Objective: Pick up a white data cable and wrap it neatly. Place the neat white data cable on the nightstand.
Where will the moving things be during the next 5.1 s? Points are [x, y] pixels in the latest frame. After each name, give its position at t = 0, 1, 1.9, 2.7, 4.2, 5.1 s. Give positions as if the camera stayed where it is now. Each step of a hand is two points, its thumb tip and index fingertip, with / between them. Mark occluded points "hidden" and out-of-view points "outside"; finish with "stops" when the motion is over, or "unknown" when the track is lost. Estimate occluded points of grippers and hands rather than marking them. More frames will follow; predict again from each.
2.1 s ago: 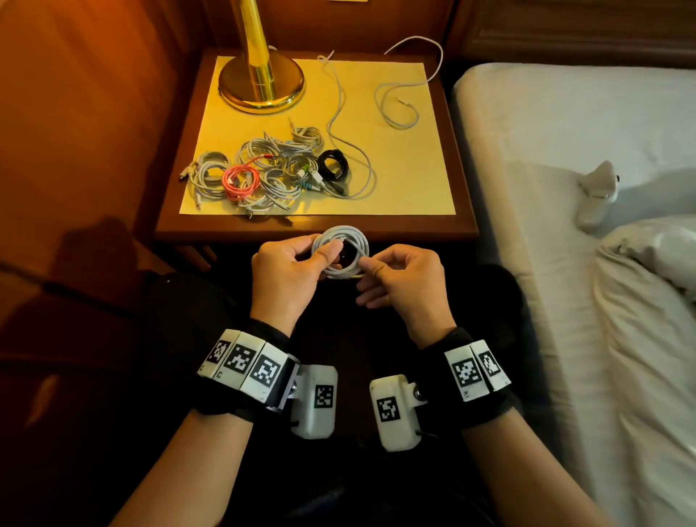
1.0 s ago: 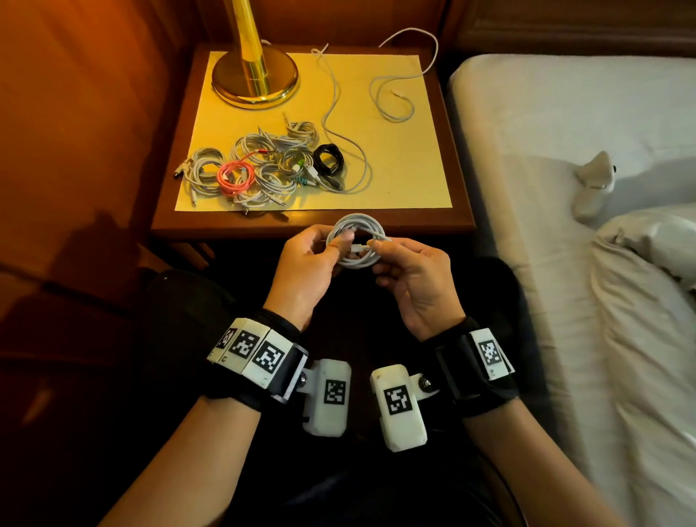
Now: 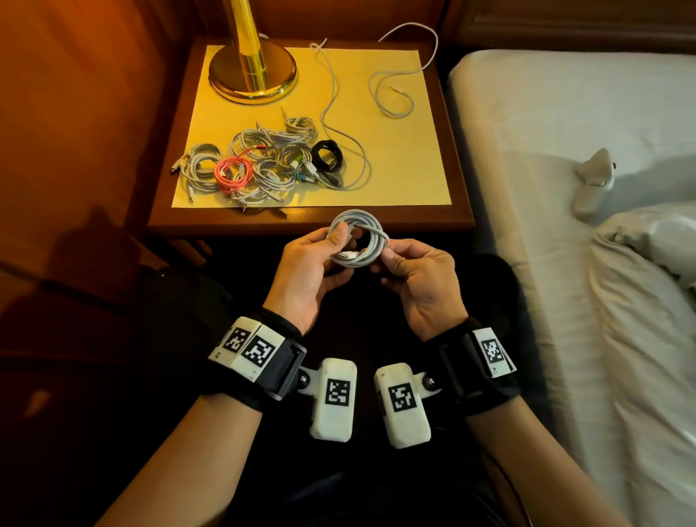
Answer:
white data cable: [357, 238] [356, 243] [401, 189] [407, 183] stops
white data cable: [323, 118] [323, 118] [323, 118] [362, 104] outside [369, 235]
left hand: [345, 222]/[359, 227] [346, 228]/[358, 232] [343, 190]/[345, 174] [363, 131]/[357, 134] outside [260, 176]/[285, 197]
right hand: [378, 253]/[375, 249] [368, 240]/[368, 240] [409, 194]/[413, 195] [414, 150]/[420, 148] outside [402, 277]/[408, 296]

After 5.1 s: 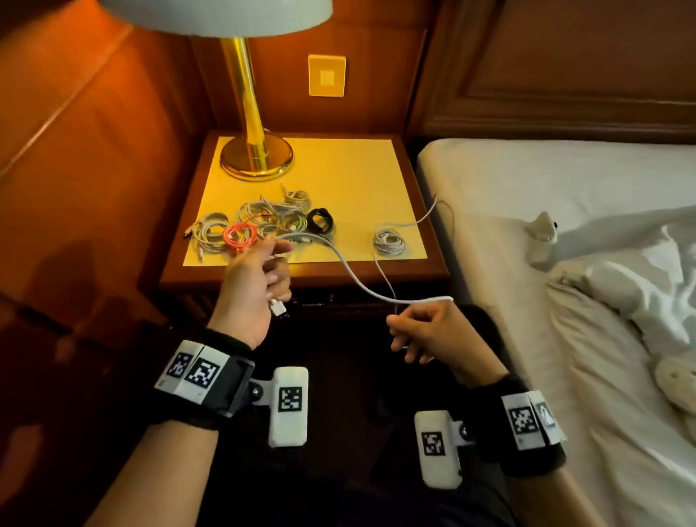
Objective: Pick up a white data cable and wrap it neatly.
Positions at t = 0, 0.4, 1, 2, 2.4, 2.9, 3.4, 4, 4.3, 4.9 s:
white data cable: [359, 283] [320, 326] [352, 282] [331, 293] [330, 308] [327, 302] [289, 281] [318, 297] [333, 312] [332, 336]
left hand: [271, 236]/[292, 252] [312, 255]/[330, 276] [266, 257]/[268, 270] [309, 269]/[324, 301] [315, 274]/[317, 305] [303, 273]/[305, 300] [252, 260]/[254, 284] [302, 272]/[314, 304] [317, 278]/[328, 314] [330, 291]/[318, 324]
right hand: [389, 316]/[394, 333] [348, 313]/[366, 287] [372, 313]/[381, 313] [355, 273]/[354, 286] [354, 277]/[344, 301] [354, 277]/[347, 294] [354, 313]/[360, 321] [323, 309]/[319, 314] [329, 295]/[346, 289] [335, 297]/[340, 316]

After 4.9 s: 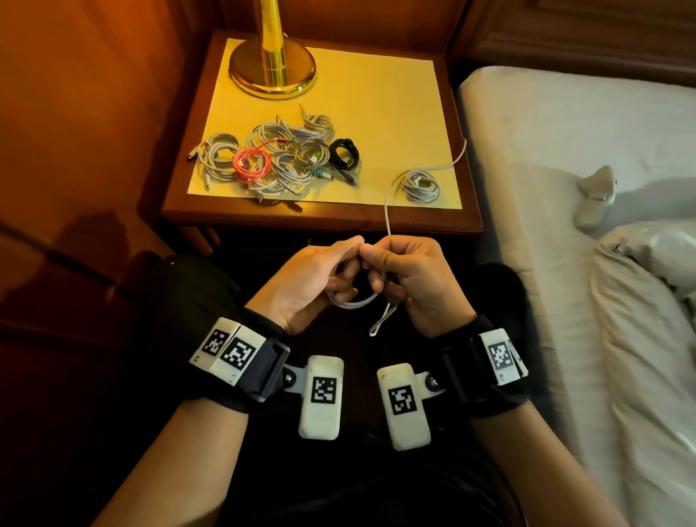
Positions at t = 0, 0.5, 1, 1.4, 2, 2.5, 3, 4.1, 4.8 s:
white data cable: [357, 288] [322, 226] [291, 217] [332, 236] [342, 265] [315, 238] [309, 243] [340, 239] [372, 266]
left hand: [360, 237]/[345, 274] [283, 194]/[272, 225] [261, 192]/[286, 205] [327, 212]/[343, 239] [326, 234]/[325, 259] [289, 208]/[275, 244] [287, 213]/[284, 245] [318, 217]/[335, 239] [353, 234]/[365, 267]
right hand: [364, 245]/[370, 267] [385, 257]/[383, 270] [358, 269]/[363, 284] [336, 250]/[340, 272] [348, 239]/[362, 251] [391, 201]/[383, 217] [439, 154]/[436, 136] [373, 277]/[375, 300] [400, 237]/[394, 254]

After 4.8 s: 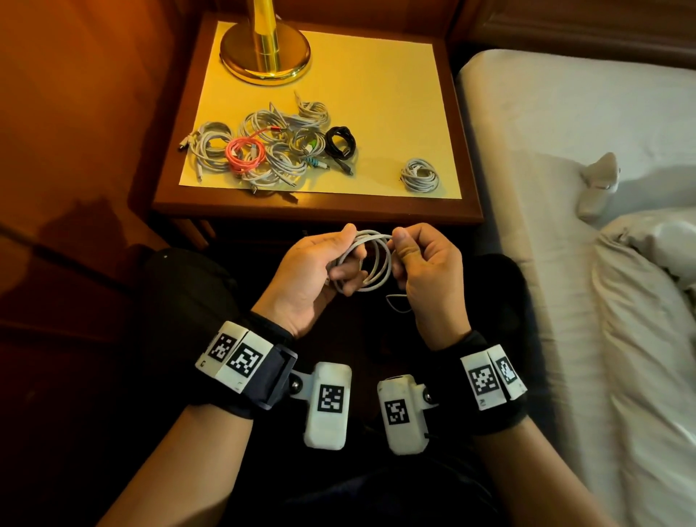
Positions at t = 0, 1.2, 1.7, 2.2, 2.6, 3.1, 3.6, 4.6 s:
white data cable: [369, 259] [343, 269] [340, 270] [340, 280] [348, 275] [310, 251] [292, 233] [349, 288]
left hand: [349, 226]/[361, 260] [346, 227]/[335, 264] [330, 224]/[316, 265] [351, 230]/[331, 263] [359, 235]/[340, 264] [289, 207]/[281, 241] [259, 206]/[272, 231] [341, 242]/[347, 277]
right hand: [397, 229]/[391, 246] [362, 241]/[364, 281] [354, 258]/[364, 287] [353, 265]/[342, 288] [363, 255]/[362, 282] [372, 267]/[378, 269] [364, 271]/[371, 284] [351, 246]/[383, 260]

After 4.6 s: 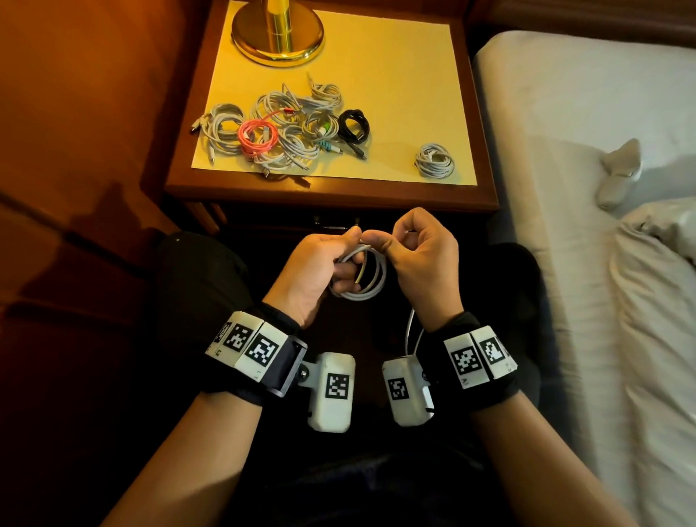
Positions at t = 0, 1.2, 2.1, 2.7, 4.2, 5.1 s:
white data cable: [364, 272] [360, 228] [357, 247] [338, 222] [358, 267] [367, 256]
left hand: [356, 225]/[362, 260] [351, 214]/[363, 230] [335, 212]/[336, 235] [342, 207]/[346, 221] [360, 207]/[370, 240] [365, 216]/[363, 242]
right hand: [366, 228]/[399, 243] [365, 243]/[370, 261] [403, 243]/[407, 250] [365, 282]/[353, 282] [362, 253]/[368, 272] [383, 239]/[380, 260]

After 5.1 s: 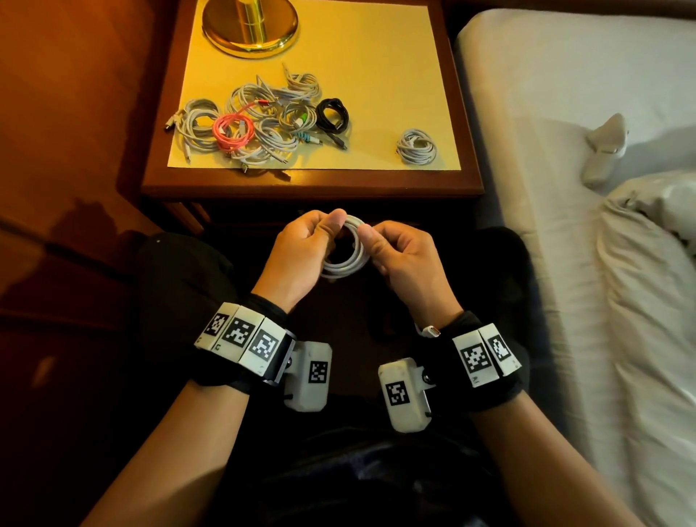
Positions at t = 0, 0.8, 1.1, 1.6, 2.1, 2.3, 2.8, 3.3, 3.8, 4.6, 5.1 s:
white data cable: [347, 248] [349, 254] [346, 252] [356, 255] [351, 246] [349, 247] [344, 246] [347, 239] [359, 238] [361, 235] [357, 242]
left hand: [342, 206]/[344, 234] [342, 205]/[345, 236] [339, 202]/[343, 239] [362, 209]/[360, 241] [355, 212]/[349, 234] [349, 216]/[342, 237] [344, 224]/[333, 244] [340, 207]/[349, 229] [353, 209]/[359, 242] [361, 217]/[358, 236] [356, 220]/[360, 244]
right hand: [361, 229]/[360, 251] [366, 231]/[356, 231] [353, 238]/[348, 239] [360, 246]/[349, 226] [364, 262]/[367, 231] [365, 257]/[371, 270] [382, 238]/[382, 255] [368, 236]/[368, 250] [363, 248]/[360, 253] [367, 253]/[357, 250] [365, 263]/[360, 258]

